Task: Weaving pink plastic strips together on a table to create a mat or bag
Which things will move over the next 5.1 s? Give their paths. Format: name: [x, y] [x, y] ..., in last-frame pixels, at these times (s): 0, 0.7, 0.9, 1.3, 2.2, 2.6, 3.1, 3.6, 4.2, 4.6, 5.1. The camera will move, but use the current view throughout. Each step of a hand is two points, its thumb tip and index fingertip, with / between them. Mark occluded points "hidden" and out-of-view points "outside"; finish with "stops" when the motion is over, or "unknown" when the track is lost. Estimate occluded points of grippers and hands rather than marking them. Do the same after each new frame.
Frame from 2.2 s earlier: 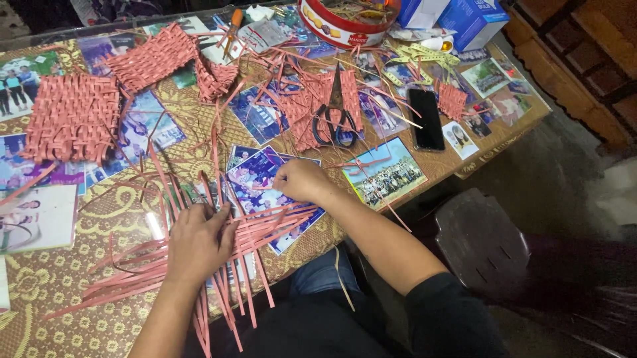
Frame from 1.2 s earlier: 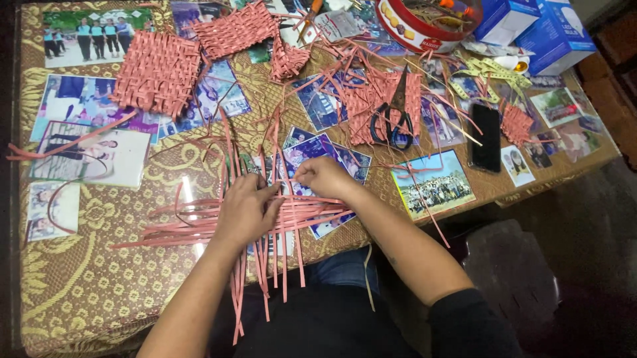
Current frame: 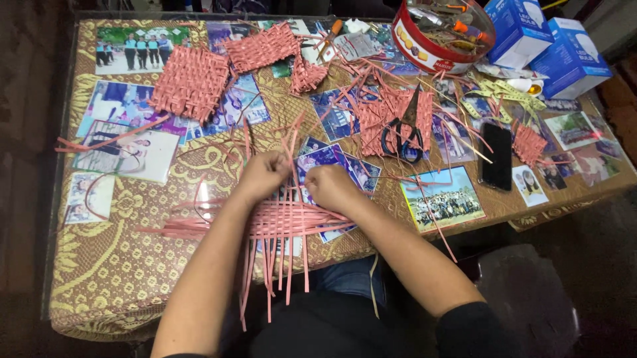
unfinished pink strip weave: [277, 219] [274, 221] [270, 221] [268, 222] [266, 220] [269, 220] [266, 219] [262, 220] [260, 220] stops
pink plastic strip: [302, 186] [295, 189] [291, 189] [289, 190] [304, 187] [294, 202] [283, 194] [280, 192] [289, 191] [283, 191] [279, 193]
left hand: [286, 168]/[286, 170] [278, 177]/[286, 169] [270, 199]/[274, 186] [269, 201]/[273, 188] [264, 196]/[257, 197] [254, 192]/[249, 195] [253, 194]/[248, 195] [261, 182]/[259, 186] [267, 182]/[264, 185] [252, 190]/[255, 188] [245, 187]/[245, 183]
right hand: [312, 190]/[309, 190] [302, 192]/[295, 185] [298, 192]/[293, 183] [295, 191]/[290, 182] [321, 189]/[321, 192] [306, 203]/[306, 204] [270, 192]/[265, 190] [268, 193]/[267, 192] [269, 194]/[268, 195] [270, 191]/[268, 191] [266, 193]/[265, 190]

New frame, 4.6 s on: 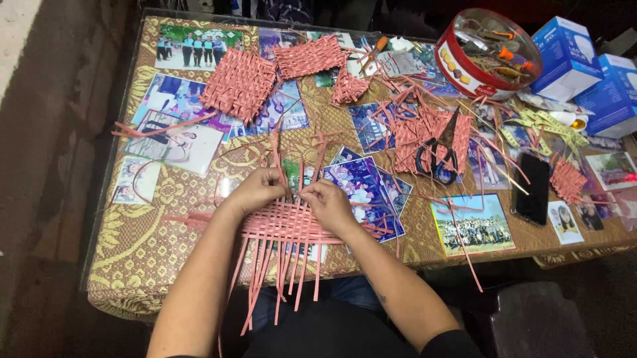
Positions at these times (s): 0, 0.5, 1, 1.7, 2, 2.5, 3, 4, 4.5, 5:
left hand: [288, 193]/[291, 192] [279, 189]/[279, 186] [282, 201]/[284, 193] [283, 199]/[277, 204] [278, 198]/[272, 202] [276, 185]/[273, 188] [286, 188]/[274, 177] [292, 175]/[298, 172] [300, 183]/[309, 176] [277, 183]/[270, 181]
right hand: [303, 197]/[302, 196] [299, 198]/[299, 195] [298, 194]/[297, 194] [299, 192]/[297, 189] [287, 198]/[285, 198] [288, 198]/[290, 198] [297, 199]/[291, 194] [291, 200]/[291, 202] [288, 201]/[295, 205] [289, 201]/[289, 202]

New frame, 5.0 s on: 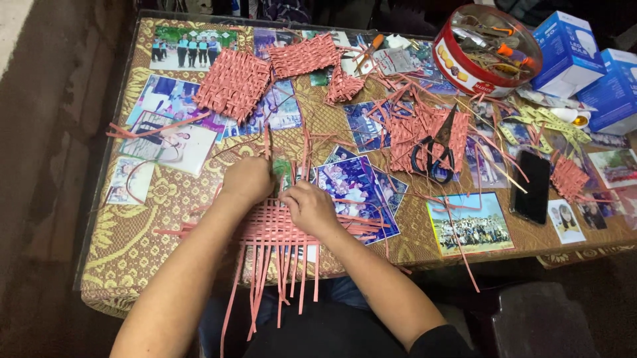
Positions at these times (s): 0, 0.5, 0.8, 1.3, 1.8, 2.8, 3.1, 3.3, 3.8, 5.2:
pink plastic strip: [303, 198] [304, 197] [304, 198] [303, 197] [304, 198] [307, 198] [304, 199] [304, 198] [304, 198] [288, 201]
left hand: [272, 181]/[266, 179] [277, 188]/[273, 184] [280, 185]/[273, 182] [287, 176]/[275, 173] [277, 184]/[272, 183] [274, 184]/[271, 183] [275, 183]/[271, 184] [277, 184]/[273, 186] [279, 185]/[274, 186] [266, 212]/[262, 202]
right hand: [285, 199]/[285, 200] [291, 202]/[294, 206] [287, 200]/[293, 205] [286, 199]/[287, 201] [287, 201]/[291, 204] [291, 197]/[293, 200] [291, 198]/[294, 201] [291, 198]/[295, 202] [292, 200]/[297, 204] [281, 199]/[281, 200]

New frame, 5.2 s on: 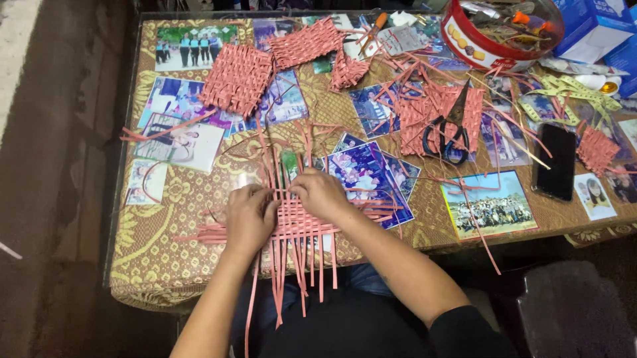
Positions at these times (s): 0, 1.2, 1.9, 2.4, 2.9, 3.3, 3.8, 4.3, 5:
left hand: [278, 203]/[273, 194] [268, 197]/[265, 204] [262, 200]/[260, 206] [261, 195]/[255, 187] [260, 197]/[261, 191] [258, 198]/[259, 185] [252, 183]/[254, 193] [266, 184]/[263, 186] [273, 172]/[261, 173]
right hand: [292, 189]/[292, 190] [329, 193]/[327, 189] [302, 200]/[299, 191] [301, 203]/[297, 198] [289, 192]/[287, 187] [277, 195]/[274, 192] [275, 196]/[272, 195] [276, 199]/[274, 197] [279, 198]/[277, 197]

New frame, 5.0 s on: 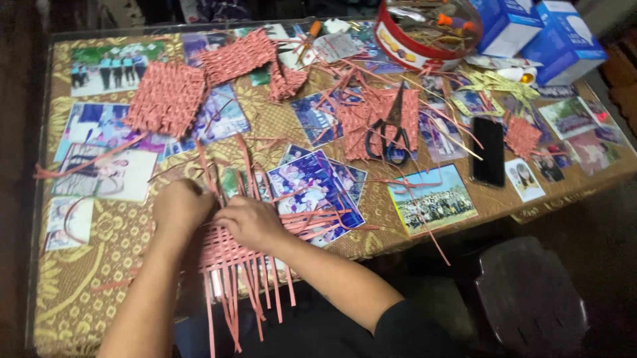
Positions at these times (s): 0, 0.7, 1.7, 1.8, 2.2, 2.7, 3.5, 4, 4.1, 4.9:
unfinished pink strip weave: [233, 243] [226, 243] [231, 246] [232, 246] [232, 247] [231, 248] [230, 246] [246, 241] stops
pink plastic strip: [239, 208] [222, 213] [228, 216] [229, 216] [226, 218] [197, 230] [210, 227] [234, 214] [236, 213] [247, 210]
left hand: [211, 195]/[199, 196] [196, 218]/[200, 212] [201, 236]/[207, 228] [201, 235]/[202, 227] [186, 243]/[189, 237] [140, 256]/[141, 255] [198, 243]/[200, 238] [240, 237]/[226, 217] [240, 238]/[227, 218] [249, 226]/[235, 214]
right hand: [218, 222]/[217, 220] [214, 220]/[213, 218] [214, 222]/[213, 221] [214, 222]/[213, 221] [213, 229]/[213, 220] [214, 229]/[215, 221] [217, 226]/[221, 223] [272, 206]/[268, 198] [274, 208]/[269, 201] [272, 198]/[270, 205]

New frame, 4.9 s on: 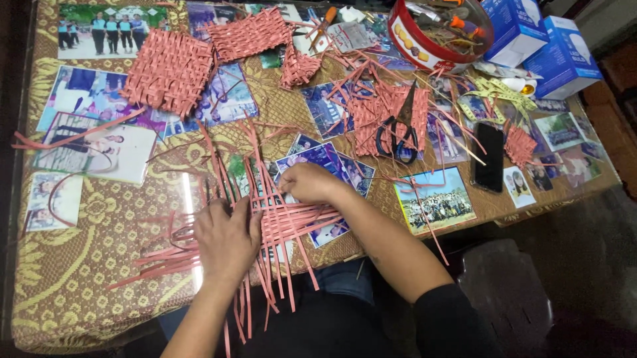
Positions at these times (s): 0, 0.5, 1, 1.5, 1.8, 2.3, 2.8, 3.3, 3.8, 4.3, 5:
unfinished pink strip weave: [259, 229] [262, 226] [243, 229] [241, 228] [239, 232] [241, 235] [242, 233] [247, 230] [249, 232] [250, 233] [260, 228]
pink plastic strip: [259, 198] [250, 203] [225, 206] [223, 204] [218, 211] [214, 216] [237, 208] [218, 213] [223, 214] [222, 216] [231, 213]
left hand: [261, 214]/[246, 201] [262, 215]/[249, 205] [205, 218]/[207, 203] [202, 212]/[204, 213] [196, 220]/[198, 220] [176, 238]/[184, 230] [222, 226]/[226, 218] [243, 221]/[229, 207] [244, 222]/[232, 215] [244, 223]/[232, 222] [264, 227]/[251, 208]
right hand: [286, 187]/[282, 194] [288, 197]/[293, 189] [264, 216]/[260, 206] [263, 216]/[261, 207] [260, 217]/[260, 207] [259, 219]/[258, 205] [258, 218]/[259, 207] [258, 218]/[255, 203] [260, 219]/[259, 207] [261, 216]/[260, 212] [271, 222]/[272, 205]

